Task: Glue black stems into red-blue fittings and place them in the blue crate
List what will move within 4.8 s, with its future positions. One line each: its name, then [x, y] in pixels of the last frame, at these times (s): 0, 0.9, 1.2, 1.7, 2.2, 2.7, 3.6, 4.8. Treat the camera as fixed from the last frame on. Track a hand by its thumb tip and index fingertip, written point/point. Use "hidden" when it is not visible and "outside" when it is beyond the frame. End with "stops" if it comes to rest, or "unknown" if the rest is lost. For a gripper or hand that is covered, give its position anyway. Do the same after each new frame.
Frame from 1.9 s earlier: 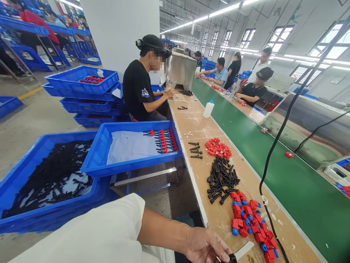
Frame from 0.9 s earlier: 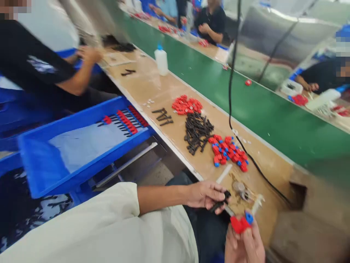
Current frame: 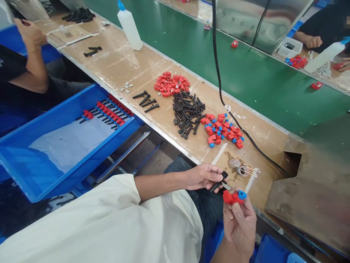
black plastic stem: [219, 181] [214, 176] [216, 184] [216, 193] [219, 189] [217, 191] [220, 206] [233, 195]
red-blue fitting: [234, 197] [235, 201] [237, 200] [229, 196] [226, 196] [222, 195] [218, 215] [231, 213]
left hand: [225, 177]/[225, 181] [219, 172]/[219, 175] [221, 181]/[221, 184] [224, 192]/[218, 193] [223, 196]/[214, 191] [220, 200]/[211, 192] [209, 220]/[212, 208] [233, 198]/[242, 205]
right hand: [234, 201]/[236, 193] [239, 202]/[239, 198] [240, 202]/[236, 193] [231, 198]/[227, 191] [225, 196]/[225, 193] [222, 194]/[222, 193] [207, 212]/[218, 204] [236, 206]/[221, 208]

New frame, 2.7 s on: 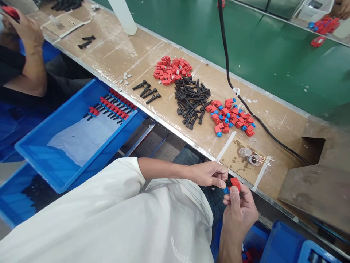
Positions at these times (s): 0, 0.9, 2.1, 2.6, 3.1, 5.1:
black plastic stem: [228, 183] [232, 198] [246, 186] outside outside hidden
red-blue fitting: [233, 186] [230, 207] [244, 205] outside outside hidden
left hand: [233, 192]/[222, 183] [222, 212]/[224, 199] [248, 190]/[256, 196] outside outside [204, 107]/[209, 103]
right hand: [234, 185]/[233, 183] [218, 203]/[230, 196] [250, 198]/[233, 200] outside outside unknown

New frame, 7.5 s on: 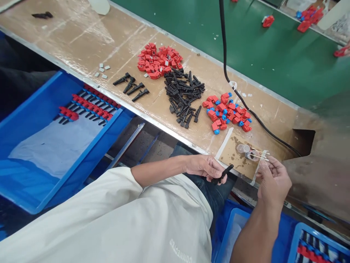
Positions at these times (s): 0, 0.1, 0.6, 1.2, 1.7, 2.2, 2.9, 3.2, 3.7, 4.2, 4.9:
black plastic stem: [223, 174] [221, 172] [225, 169] [227, 165] [235, 160] [239, 163] [236, 161] [232, 161] [229, 159] [229, 161] [213, 156]
thin wooden glue stick: [261, 157] [258, 157] [263, 155] [270, 161] [271, 159] [259, 183] [243, 180] [242, 182] [232, 181] [258, 192] hidden
left hand: [221, 176]/[222, 183] [220, 175]/[220, 182] [225, 171]/[225, 178] [229, 165]/[228, 170] [239, 159]/[237, 165] [243, 161]/[241, 167] [245, 165]/[230, 167] [239, 160]/[231, 167] [236, 161]/[227, 165] [231, 163]/[227, 167] [212, 154]/[213, 162]
right hand: [260, 159]/[267, 158] [260, 156]/[264, 155] [264, 156]/[261, 154] [271, 161]/[269, 161] [282, 163]/[278, 166] [263, 183]/[261, 183] [240, 180]/[239, 178] [242, 186]/[241, 183] [231, 183]/[228, 183] [258, 192]/[258, 189] [271, 162]/[285, 153]

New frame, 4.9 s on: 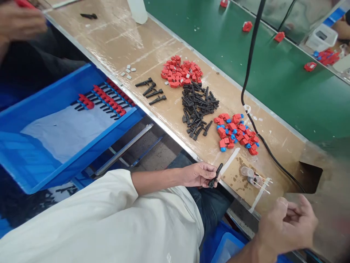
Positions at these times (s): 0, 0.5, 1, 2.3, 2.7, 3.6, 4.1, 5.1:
black plastic stem: [215, 175] [198, 157] [202, 158] [226, 196] [229, 203] [232, 204] [230, 202] [242, 223]
red-blue fitting: [224, 145] [223, 143] [224, 162] [252, 248] outside [229, 220] [227, 216] [243, 247]
left hand: [216, 174]/[214, 180] [200, 156]/[202, 162] [206, 155]/[206, 159] [229, 194]/[222, 196] [224, 193]/[219, 192] [239, 208]/[223, 200] [239, 211]/[221, 196] [233, 232]/[233, 227]
right hand: [272, 193]/[288, 187] [218, 145]/[221, 148] [221, 161]/[224, 153] [256, 253]/[255, 246] outside/[252, 256] [230, 220]/[232, 202] [224, 218]/[235, 205] [218, 227]/[232, 223]

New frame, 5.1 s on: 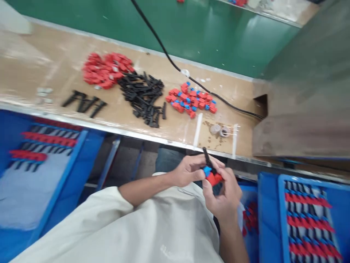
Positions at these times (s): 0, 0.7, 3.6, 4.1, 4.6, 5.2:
black plastic stem: [209, 161] [217, 177] outside outside outside hidden
red-blue fitting: [213, 176] [223, 192] outside outside outside hidden
black plastic stem: hidden hidden hidden [209, 174] [216, 179] [219, 169]
left hand: [203, 172]/[213, 171] [210, 183]/[216, 182] unknown
right hand: [203, 178]/[211, 168] [205, 192]/[215, 183] [222, 202]/[218, 200] [217, 203]/[214, 187] [215, 193]/[215, 184] [215, 182]/[219, 177]

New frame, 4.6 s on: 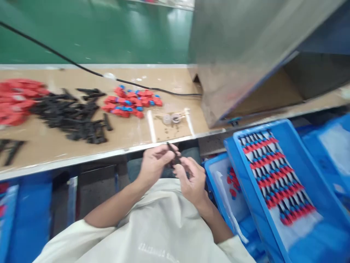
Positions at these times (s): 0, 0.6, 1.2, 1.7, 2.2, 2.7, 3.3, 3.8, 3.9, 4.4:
black plastic stem: [176, 156] [177, 146] [153, 136] [153, 133] [155, 133] [158, 129] [158, 126] [153, 128] stops
thin wooden glue stick: hidden hidden [184, 112] [184, 109] [184, 107] [185, 106] [177, 128] [175, 130] [174, 132] [161, 141]
left hand: [179, 153]/[178, 151] [173, 147]/[182, 150] [149, 135]/[162, 136] [150, 132]/[161, 134] [151, 130]/[162, 132] [155, 126]/[163, 128] [154, 124]/[163, 126] [148, 126]/[162, 129] [148, 127]/[163, 130] [146, 126]/[161, 131]
right hand: [181, 169]/[179, 162] [179, 160]/[179, 153] [179, 112]/[184, 112] [183, 108]/[186, 108] [183, 107]/[187, 109] [188, 102]/[194, 108] [176, 126]/[180, 127] [174, 130]/[177, 129] [174, 133]/[175, 130] [168, 145]/[154, 145]

